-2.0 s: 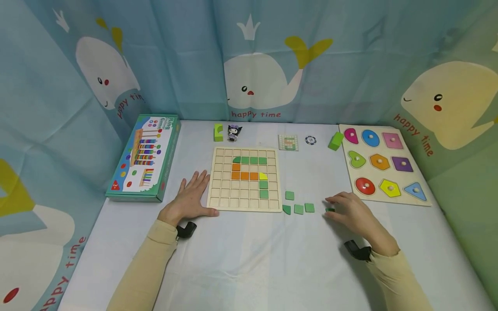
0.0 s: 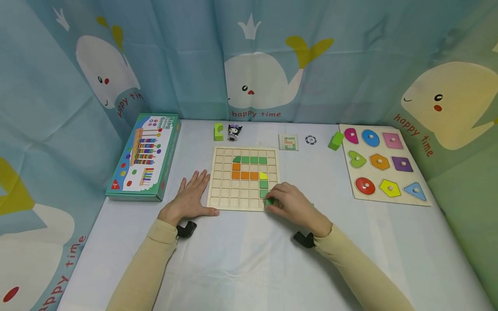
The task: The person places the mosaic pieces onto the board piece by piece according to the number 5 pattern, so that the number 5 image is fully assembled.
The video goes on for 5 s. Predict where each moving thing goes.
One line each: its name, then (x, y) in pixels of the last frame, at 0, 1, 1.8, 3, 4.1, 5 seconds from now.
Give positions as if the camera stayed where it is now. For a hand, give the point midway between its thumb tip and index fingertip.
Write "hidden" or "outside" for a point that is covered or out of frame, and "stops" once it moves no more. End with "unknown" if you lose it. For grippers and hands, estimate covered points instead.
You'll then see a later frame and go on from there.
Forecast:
green square mosaic tile: (310, 207) (310, 207) hidden (309, 207) (260, 202) (254, 202)
right hand: (276, 205) (271, 205) (305, 197) (321, 210) (271, 203) (264, 204)

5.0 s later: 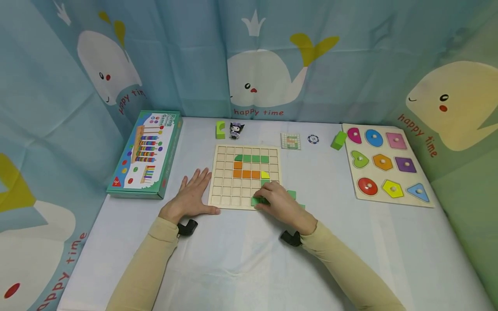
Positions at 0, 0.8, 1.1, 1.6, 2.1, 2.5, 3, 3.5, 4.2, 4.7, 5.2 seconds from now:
green square mosaic tile: (300, 209) (300, 209) (300, 209) (300, 208) (291, 199) (273, 196) (254, 199) (246, 200) stops
right hand: (265, 204) (305, 199) (310, 208) (309, 210) (301, 200) (283, 198) (264, 199) (256, 202) (254, 203) (274, 197) (296, 206)

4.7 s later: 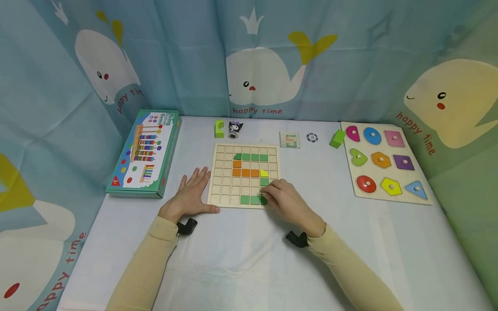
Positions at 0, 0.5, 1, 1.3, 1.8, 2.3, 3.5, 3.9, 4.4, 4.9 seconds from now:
green quarter-circle mosaic tile: (288, 206) (288, 206) (288, 205) (287, 202) (266, 199) (244, 199) (235, 198) stops
right hand: (273, 195) (295, 204) (298, 207) (297, 204) (276, 200) (256, 200) (244, 202) (244, 201) (274, 189) (299, 193)

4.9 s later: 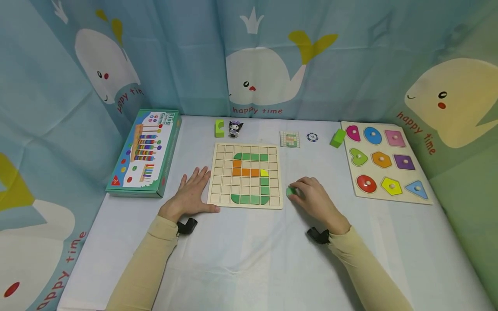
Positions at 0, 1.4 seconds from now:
green square mosaic tile: (290, 192) (246, 188)
right hand: (299, 192) (258, 190)

